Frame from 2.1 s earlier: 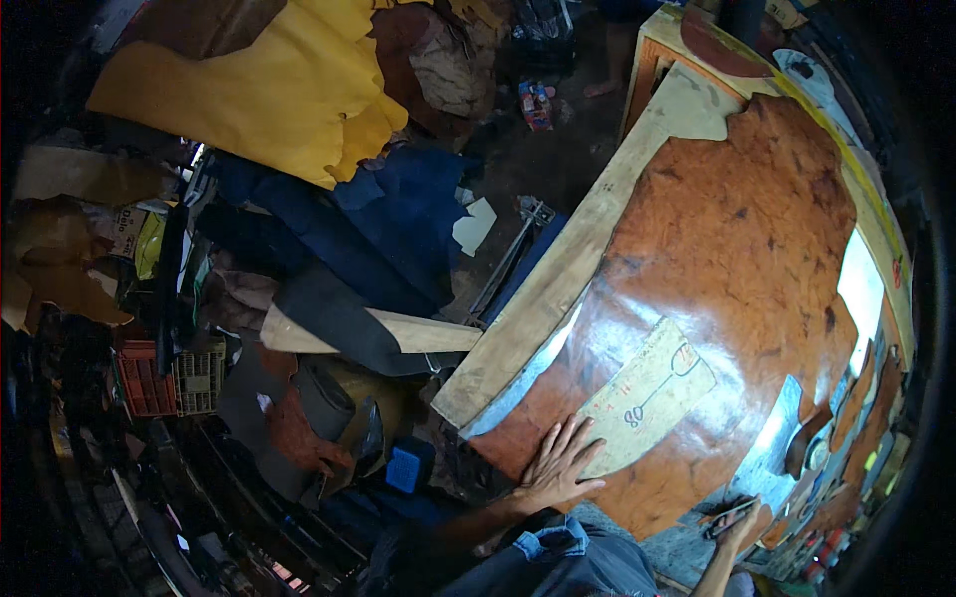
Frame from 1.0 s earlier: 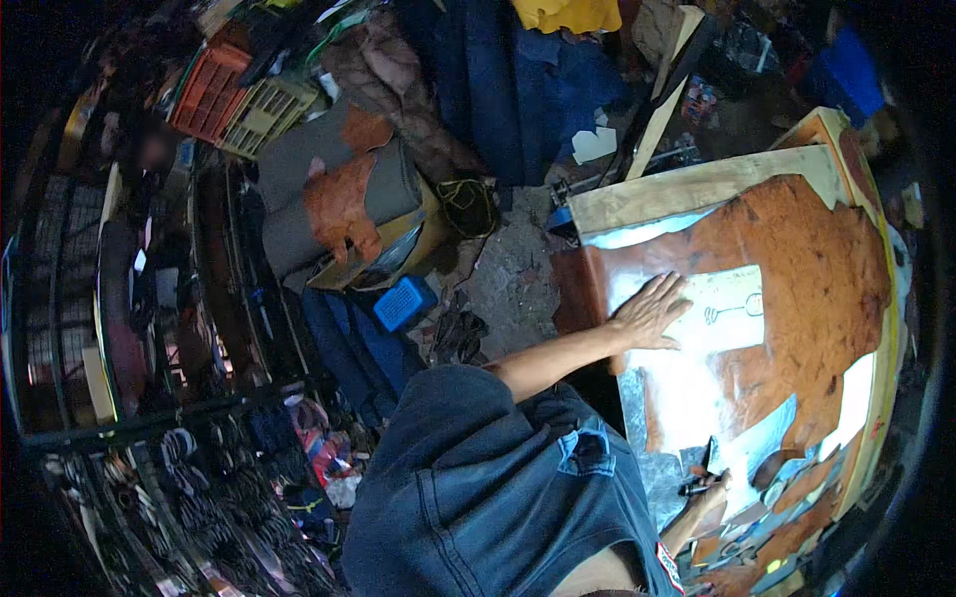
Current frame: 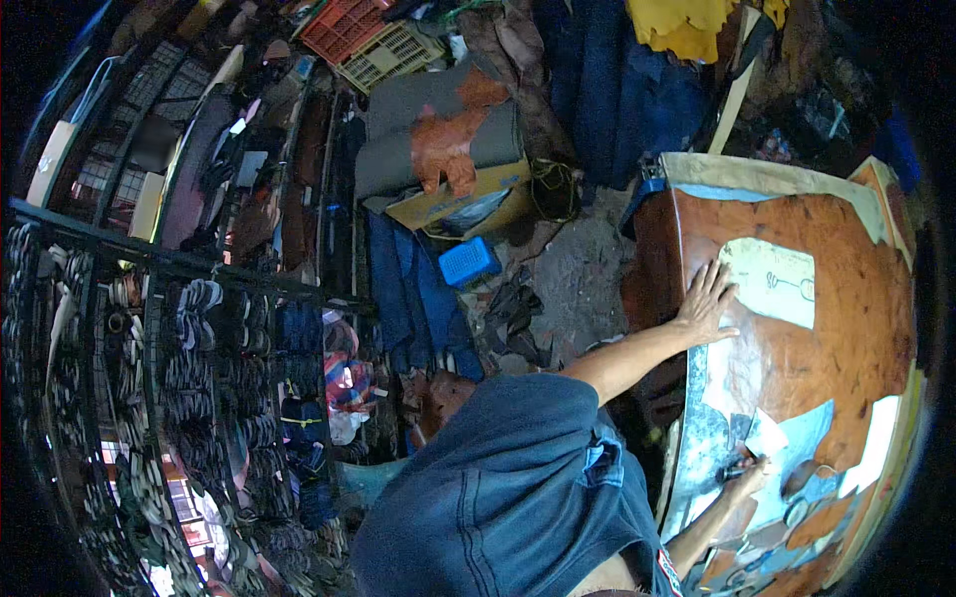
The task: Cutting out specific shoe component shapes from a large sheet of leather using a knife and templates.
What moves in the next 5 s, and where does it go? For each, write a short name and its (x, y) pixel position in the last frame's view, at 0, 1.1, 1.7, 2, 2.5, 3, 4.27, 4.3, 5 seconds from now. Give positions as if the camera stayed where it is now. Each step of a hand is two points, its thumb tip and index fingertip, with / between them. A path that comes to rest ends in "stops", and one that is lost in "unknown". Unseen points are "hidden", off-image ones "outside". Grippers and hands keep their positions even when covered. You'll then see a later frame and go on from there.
large brown leather hide: (814, 298) (814, 298) (814, 298) (814, 298) (814, 298) (814, 298) (846, 321) (846, 320) (848, 340)
large rounded tan and grey template: (769, 282) (769, 282) (769, 282) (769, 282) (769, 282) (768, 313) (756, 366) (756, 366) (753, 391)
cutting knife: (739, 467) hidden (667, 504) (609, 510) (655, 550) (699, 525) (768, 426) (768, 427) (736, 452)
small angular metal template: (766, 434) (787, 455) (687, 482) (618, 488) (676, 521) (700, 503) (707, 508) stops
left hand: (735, 334)/(734, 283) (702, 413)/(729, 369) (734, 423)/(762, 406) (713, 470)/(741, 463) (727, 401)/(743, 395) (729, 335)/(753, 301) (703, 208)/(703, 182) (700, 206)/(701, 179) (713, 378)/(743, 367)
right hand: (767, 454)/(759, 452) (769, 91)/(752, 96) (696, 496)/(695, 491) (628, 508)/(631, 501) (682, 539)/(680, 536) (704, 523)/(707, 521) (763, 424)/(758, 429) (762, 427)/(758, 431) (739, 437)/(736, 441)

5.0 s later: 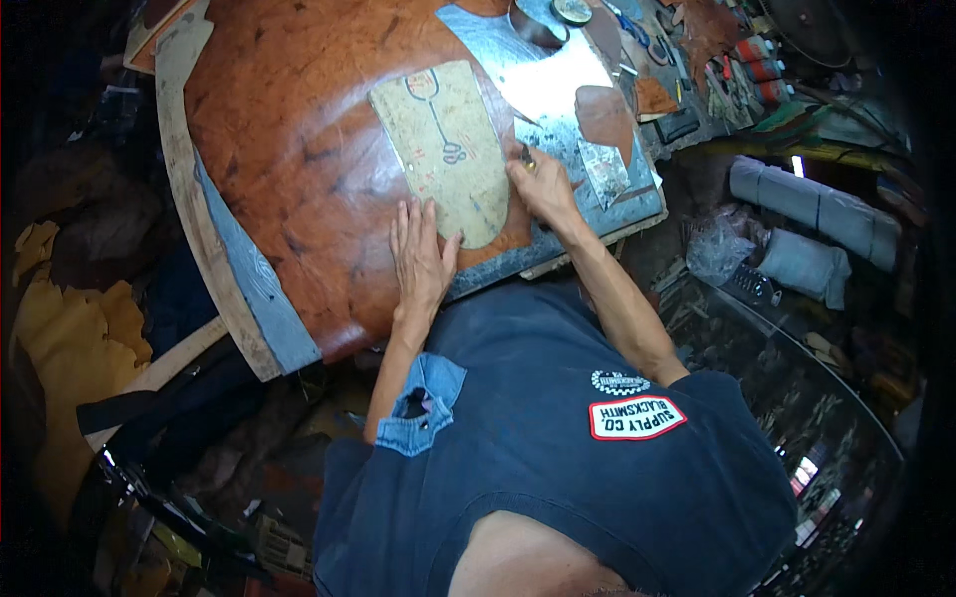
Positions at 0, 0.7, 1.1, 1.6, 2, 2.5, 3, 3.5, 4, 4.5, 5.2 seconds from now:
large rounded tan and grey template: (445, 152) (348, 185) (414, 158) (457, 152) (457, 157) (461, 159) (462, 158) (458, 155) (460, 156) stops
cutting knife: (527, 157) (430, 250) (516, 202) (541, 202) hidden hidden hidden hidden hidden (563, 280) (393, 112)
left hand: (454, 236)/(427, 200) (311, 231)/(339, 215) (384, 210)/(379, 190) (391, 161)/(374, 154) (399, 144)/(378, 91) (406, 157)/(382, 100) (400, 159)/(380, 105) (398, 165)/(381, 113) unknown
right hand: (510, 166)/(512, 155) (394, 241)/(384, 237) (496, 206)/(492, 175) (529, 206)/(534, 184) (516, 244)/(528, 207) (508, 252)/(529, 214) (504, 255)/(523, 209) (507, 256)/(522, 211) (506, 255)/(520, 210) (552, 261)/(541, 249) (401, 128)/(396, 106)

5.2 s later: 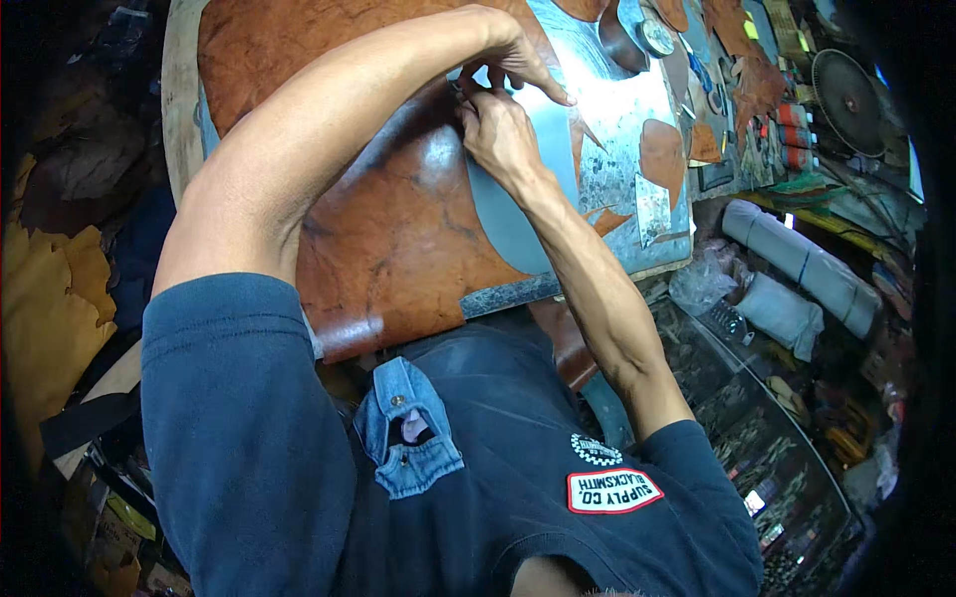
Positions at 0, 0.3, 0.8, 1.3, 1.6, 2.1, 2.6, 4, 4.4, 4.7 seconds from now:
cutting knife: (462, 93) (405, 92) (469, 97) (472, 120) (481, 174) (515, 264) (519, 269) (559, 269) (573, 249) (579, 225)
left hand: (575, 108)/(542, 82) (544, 89)/(526, 78) (570, 107)/(550, 96) unknown
right hand: (467, 113)/(466, 86) (458, 100)/(458, 80) (468, 99)/(467, 80) (476, 127)/(474, 116) (489, 186)/(489, 177) (516, 267)/(512, 250) (522, 272)/(516, 258) (582, 270)/(565, 265) (591, 245)/(576, 242) (596, 221)/(582, 216)

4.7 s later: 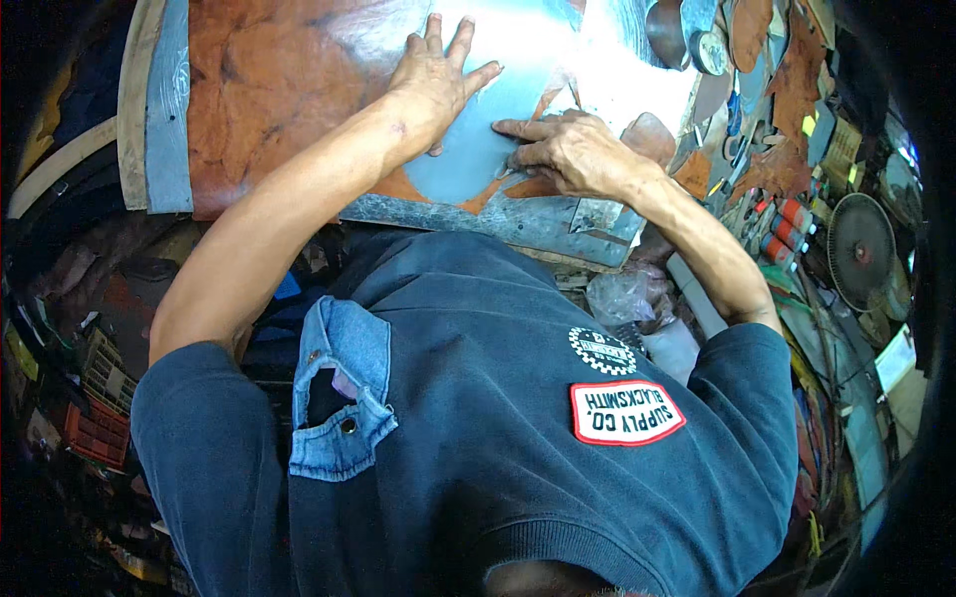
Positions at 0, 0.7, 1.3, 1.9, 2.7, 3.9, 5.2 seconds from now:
cutting knife: (511, 169) outside outside outside (589, 31) (579, 37) (523, 141)
left hand: (424, 143)/(496, 62) (447, 125)/(484, 55) (450, 124)/(497, 30) (450, 123)/(497, 29) (437, 123)/(487, 25) (474, 124)/(539, 45) (470, 113)/(538, 38)
right hand: (533, 173)/(520, 161) (536, 3)/outside outside outside (603, 39)/(598, 28) (575, 40)/(585, 36) (522, 147)/(530, 135)

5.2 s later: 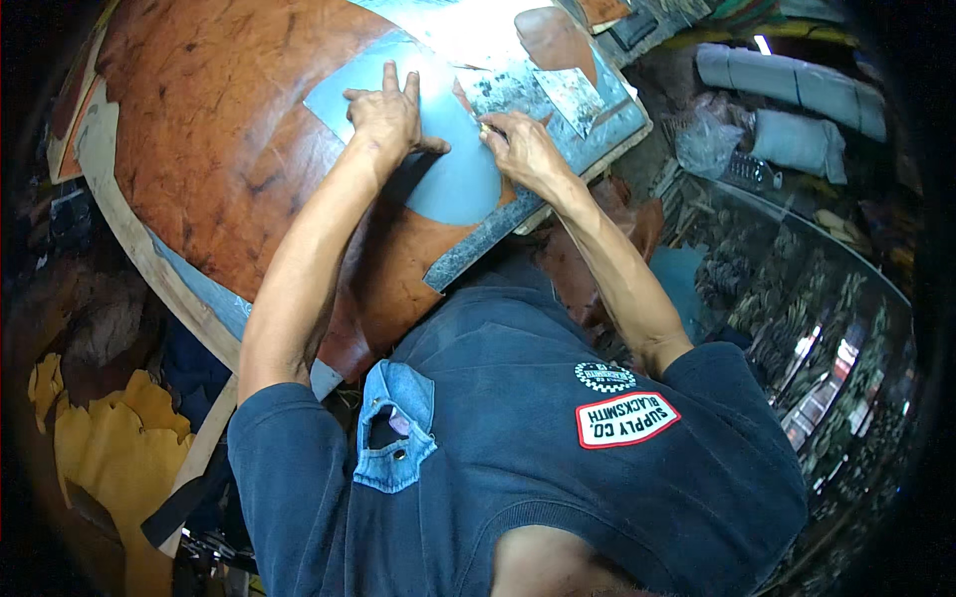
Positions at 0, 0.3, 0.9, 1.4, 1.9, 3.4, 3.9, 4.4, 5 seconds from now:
large brown leather hide: (232, 112) (232, 112) (232, 112) (232, 112) (232, 112) (232, 112) (232, 112) (232, 112) (184, 83)
large rounded tan and grey template: (415, 131) (415, 131) (415, 131) (415, 131) (415, 131) (398, 118) (348, 148) (355, 154) (355, 154)
cutting knife: (485, 128) (509, 162) (523, 212) (538, 142) (464, 48) (506, 143) (496, 88) (556, 18) outside
rounded brown leather shoe piece: hidden hidden hidden hidden hidden hidden (457, 107) (481, 110) (481, 110)
thin forked leather offcut: hidden hidden (502, 157) hidden hidden (462, 163) (436, 167) stops
left hand: (441, 152)/(410, 69) (440, 149)/(412, 67) (443, 144)/(408, 66) (444, 138)/(400, 83) (452, 138)/(405, 86) (495, 195)/(437, 141) (454, 172)/(408, 146) outside (185, 138)/(164, 121)
right hand: (488, 132)/(485, 120) (505, 168)/(507, 154) (515, 207)/(515, 210) (510, 146)/(518, 126) (447, 61)/(464, 63) (461, 110)/(468, 128) (485, 97)/(487, 105) (540, 24)/(543, 17) outside

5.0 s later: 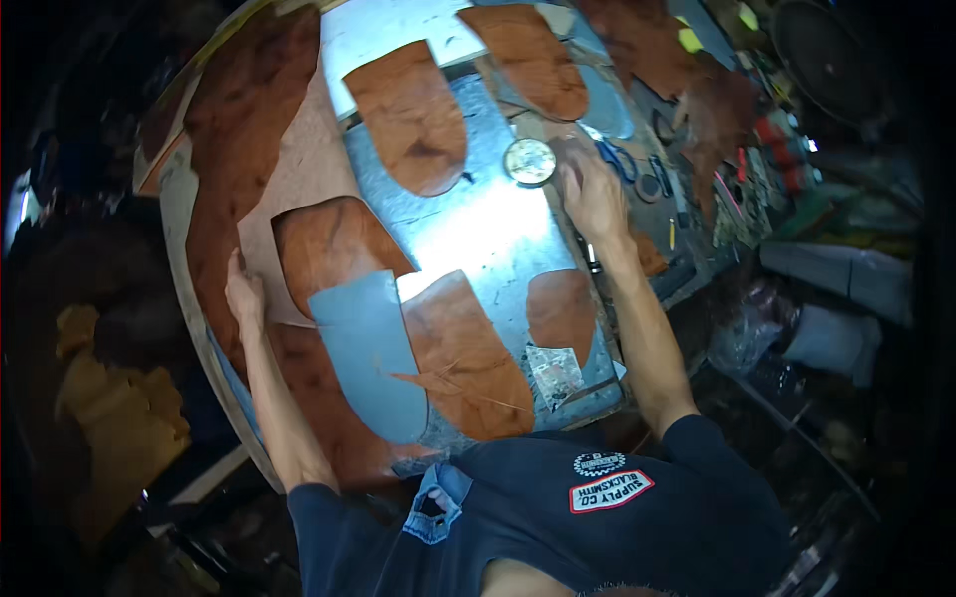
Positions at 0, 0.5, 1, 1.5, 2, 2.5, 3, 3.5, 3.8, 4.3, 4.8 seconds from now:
large brown leather hide: (261, 194) (267, 257) (296, 204) stops
rounded brown leather shoe piece: (466, 358) (466, 358) (466, 358) (466, 358) (466, 358) (466, 358) (466, 358) (466, 358) (466, 358) (471, 367) (625, 462)
rounded brown leather shoe piece: (409, 116) (433, 169) (470, 212) (510, 261) (519, 267) stops
rounded brown leather shoe piece: (527, 60) (527, 60) (529, 60) (530, 60) (531, 60) (520, 46) (487, 32) (402, 354) (392, 352) (369, 363) (368, 367)
thin forked leather offcut: (430, 384) (430, 384) (430, 384) (471, 418) (457, 452) (457, 452) (457, 452) (459, 451) (461, 451) (475, 444) (576, 499)
left hand: (248, 274)/(233, 248) (286, 249)/(269, 231) (386, 322)/(367, 301) (457, 419)/(460, 408) (399, 447)/(393, 434) (407, 434)/(400, 420) (413, 409)/(408, 393) (347, 348)/(355, 325) (349, 354)/(348, 333) (327, 370)/(321, 345) (322, 363)/(325, 346)
right hand: (565, 166)/(570, 151) (435, 130)/(444, 109) (506, 104)/(490, 79) (572, 245)/(572, 222) (573, 104)/(574, 108) (571, 80)/(568, 81) (545, 107)/(550, 77) (457, 426)/(452, 411) (465, 434)/(467, 430) (516, 389)/(534, 367) (656, 494)/(663, 477)

